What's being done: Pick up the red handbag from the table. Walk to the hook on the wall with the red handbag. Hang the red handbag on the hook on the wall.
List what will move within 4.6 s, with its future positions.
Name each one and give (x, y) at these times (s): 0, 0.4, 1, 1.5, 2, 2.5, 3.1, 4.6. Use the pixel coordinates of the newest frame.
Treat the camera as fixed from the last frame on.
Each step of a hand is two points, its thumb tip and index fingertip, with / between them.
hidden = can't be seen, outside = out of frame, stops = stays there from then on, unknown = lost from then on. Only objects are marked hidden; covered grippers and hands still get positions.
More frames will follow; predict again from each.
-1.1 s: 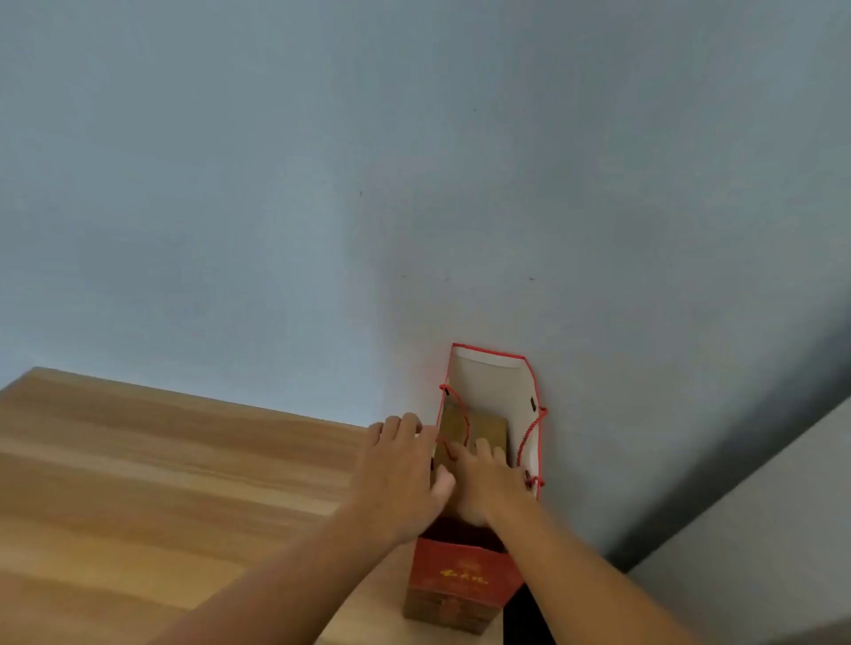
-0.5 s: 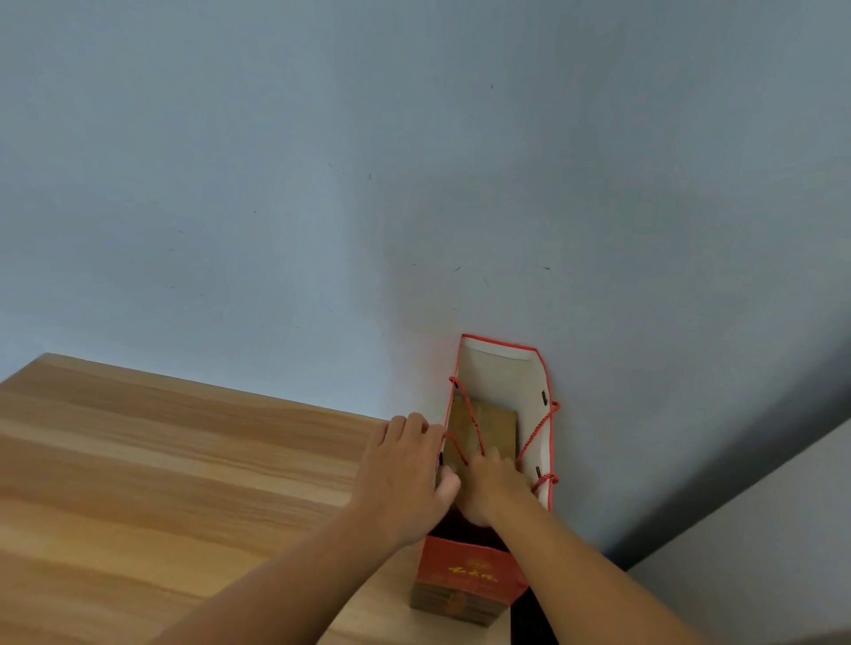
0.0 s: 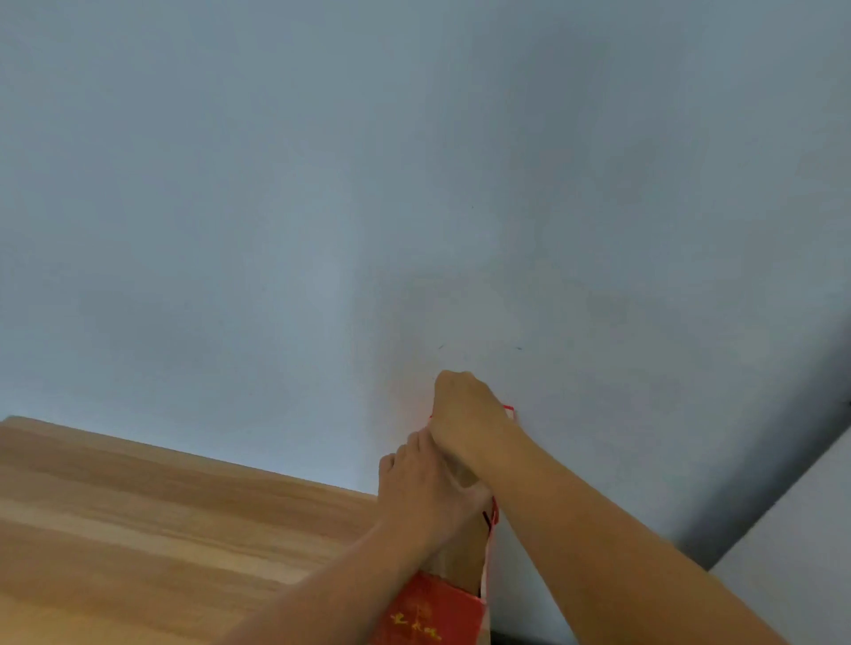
red paper gift bag with rope handles: (445, 559) (301, 595) outside hidden hidden outside outside outside
left hand: (488, 470)/(456, 444) (272, 453)/(262, 464) outside unknown
right hand: (450, 417)/(444, 411) (296, 450)/(311, 461) outside unknown

